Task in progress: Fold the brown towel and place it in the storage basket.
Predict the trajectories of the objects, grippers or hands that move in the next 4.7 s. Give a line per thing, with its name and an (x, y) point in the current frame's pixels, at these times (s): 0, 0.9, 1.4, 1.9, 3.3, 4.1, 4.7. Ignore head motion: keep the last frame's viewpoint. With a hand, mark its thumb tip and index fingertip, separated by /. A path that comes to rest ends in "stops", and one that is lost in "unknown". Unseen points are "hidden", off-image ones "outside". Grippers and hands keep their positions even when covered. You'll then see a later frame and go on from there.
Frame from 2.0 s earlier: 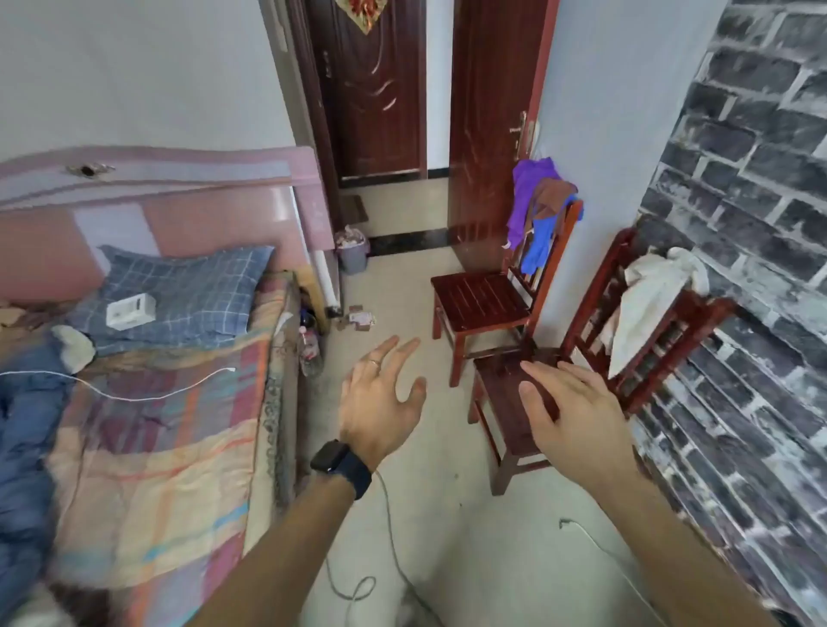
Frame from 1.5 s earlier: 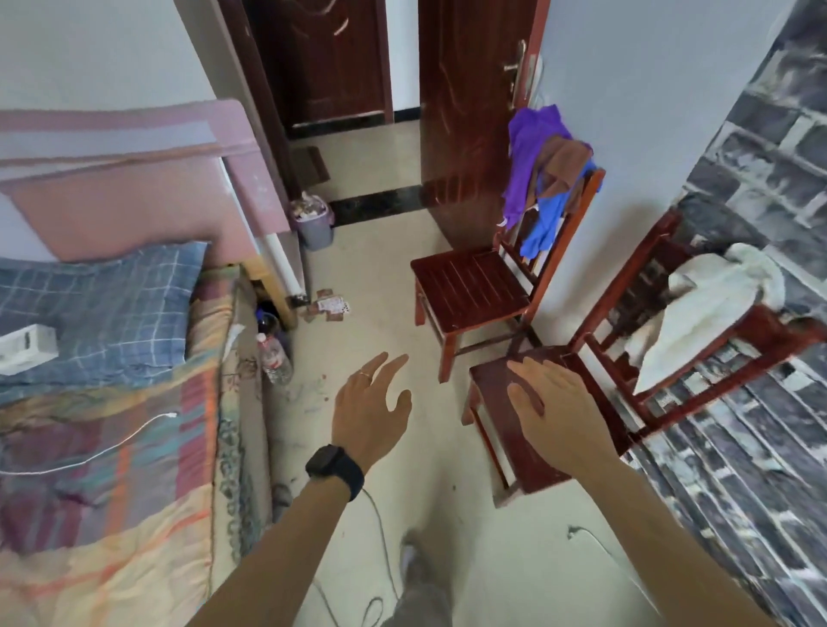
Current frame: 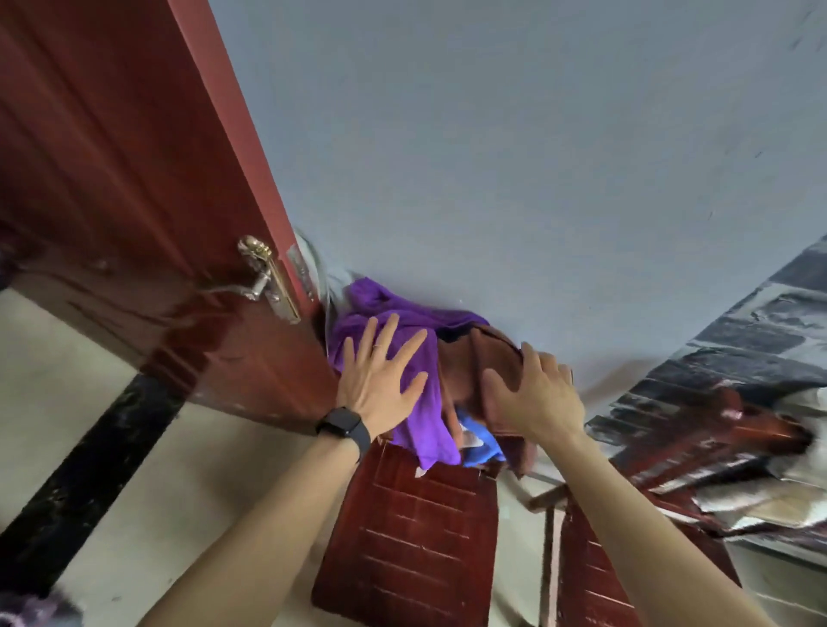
dark brown towel with white tag: (478, 368) (569, 316) (763, 359) (604, 536) outside outside outside
left hand: (421, 379)/(416, 337) (408, 363)/(407, 331) (402, 372)/(403, 343) outside/(571, 624) (426, 568)/(420, 558) (360, 559)/(359, 562) outside
right hand: (490, 373)/(523, 348) (786, 221)/(744, 232) outside (724, 501)/(693, 500) outside outside outside

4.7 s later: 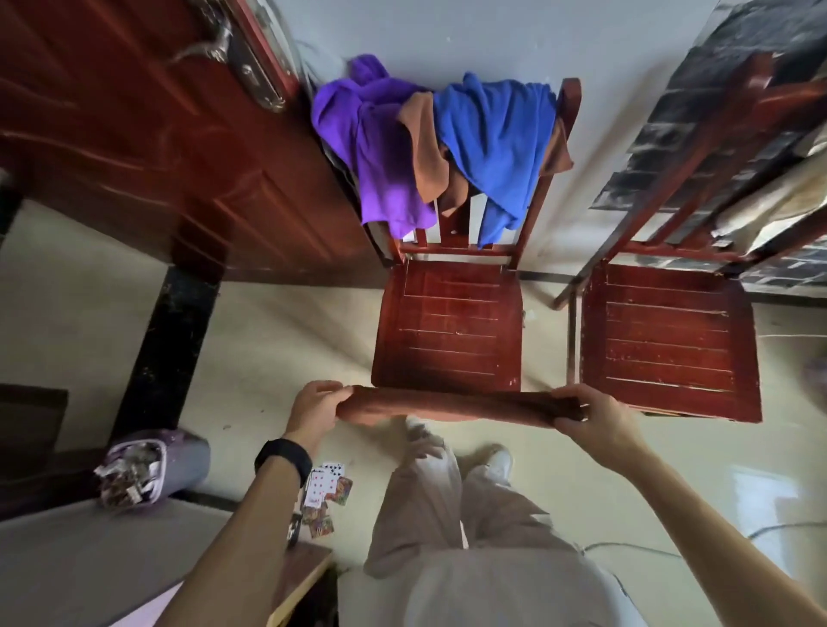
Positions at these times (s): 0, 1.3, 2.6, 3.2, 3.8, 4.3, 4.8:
dark brown towel with white tag: (455, 406) (444, 326) (446, 328) (448, 337) (449, 337) (441, 385) (454, 436)
left hand: (350, 383)/(347, 385) (385, 335)/(375, 322) (375, 358)/(370, 359) (389, 391)/(384, 393) (382, 385)/(381, 389) (356, 374)/(355, 368) (361, 392)/(362, 372)
right hand: (562, 429)/(551, 401) (493, 351)/(500, 350) (488, 384)/(495, 385) (495, 410)/(501, 413) (505, 404)/(504, 409) (537, 398)/(534, 412) (578, 411)/(581, 409)

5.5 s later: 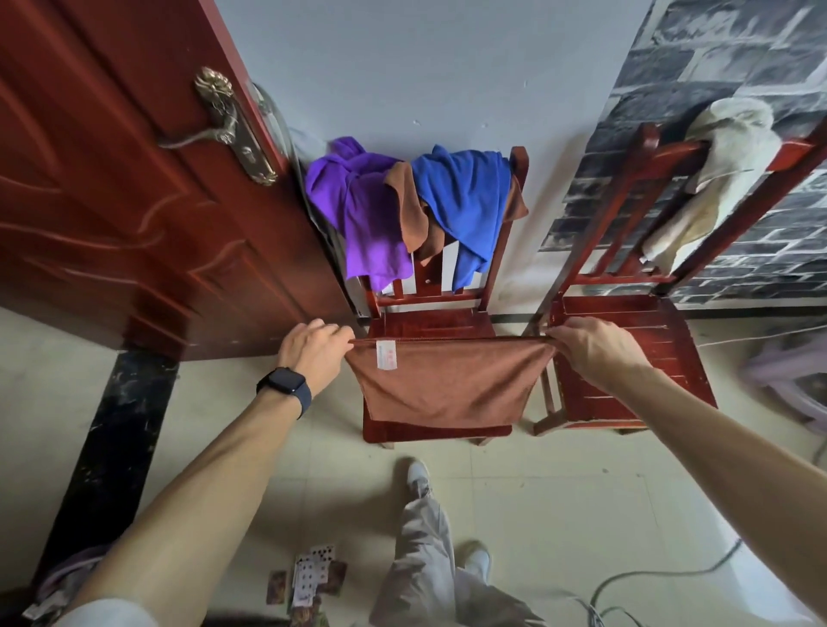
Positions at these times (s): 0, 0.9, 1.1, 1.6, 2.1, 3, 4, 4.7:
dark brown towel with white tag: (450, 380) (430, 363) (433, 399) (431, 386) stops
left hand: (346, 345)/(341, 345) (343, 425)/(352, 419) (351, 467)/(357, 458) (370, 382)/(370, 387) (373, 360)/(370, 364) (391, 365)/(387, 353) (401, 353)/(402, 345) (397, 379)/(396, 358)
right hand: (553, 342)/(551, 336) (521, 408)/(521, 406) (518, 453)/(517, 452) (491, 372)/(495, 378) (489, 353)/(490, 356) (475, 361)/(480, 352) (452, 353)/(454, 348) (460, 375)/(469, 356)

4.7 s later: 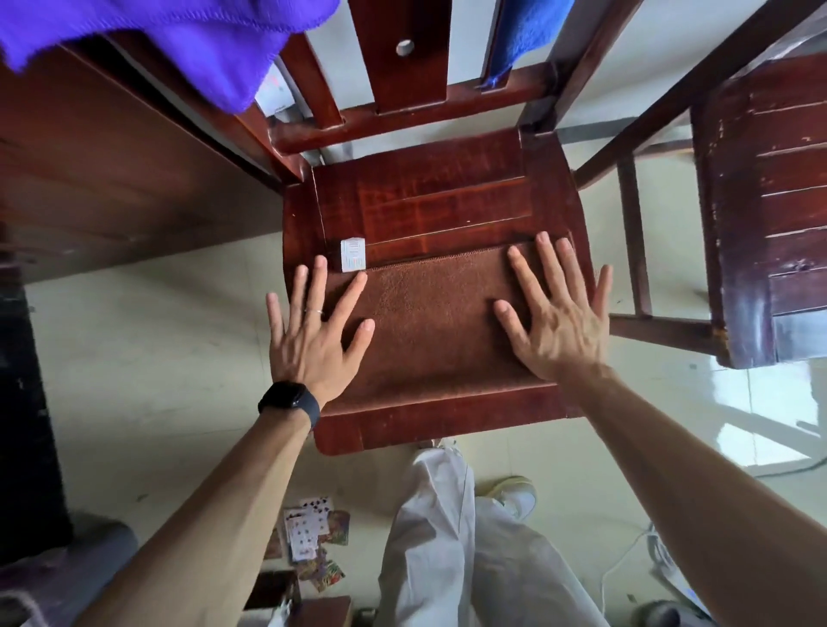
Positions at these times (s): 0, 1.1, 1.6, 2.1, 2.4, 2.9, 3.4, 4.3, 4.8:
dark brown towel with white tag: (435, 327) (495, 324) (507, 402) (512, 400) (491, 353) (492, 336) (496, 323) (487, 335) (489, 335)
left hand: (367, 324)/(357, 276) (465, 452)/(463, 462) (455, 520)/(429, 524) (440, 514)/(431, 487) (415, 310)/(404, 315) (422, 270)/(412, 279) (478, 340)/(472, 286) (416, 327)/(395, 298) (426, 336)/(420, 326)
right hand: (503, 301)/(520, 251) (568, 436)/(573, 426) (597, 507)/(608, 503) (599, 478)/(604, 469) (571, 293)/(569, 293) (560, 260)/(563, 276) (504, 329)/(511, 288) (550, 335)/(581, 302) (546, 338)/(556, 320)

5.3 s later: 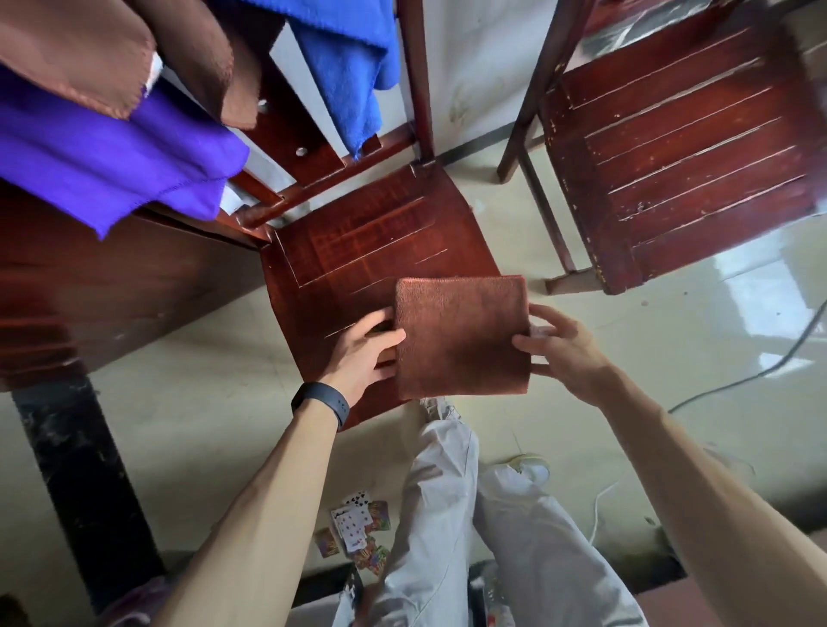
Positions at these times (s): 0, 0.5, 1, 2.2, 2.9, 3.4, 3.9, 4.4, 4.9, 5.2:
dark brown towel with white tag: (461, 336) outside hidden hidden hidden outside outside outside stops
left hand: (404, 338)/(405, 310) outside unknown
right hand: (516, 347)/(515, 313) outside unknown

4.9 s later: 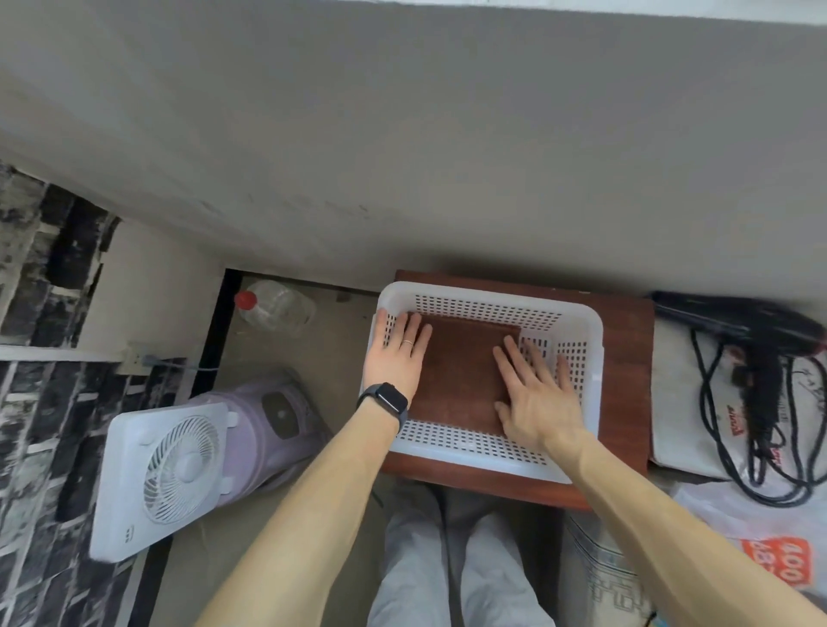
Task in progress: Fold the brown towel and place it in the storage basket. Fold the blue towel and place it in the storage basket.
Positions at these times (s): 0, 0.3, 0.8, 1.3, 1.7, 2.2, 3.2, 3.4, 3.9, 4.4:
left hand: (412, 366)/(423, 316) (394, 394)/(409, 344) (251, 597)/(237, 548) outside unknown
right hand: (497, 396)/(502, 342) (510, 401)/(503, 351) (320, 584)/(314, 553) outside unknown

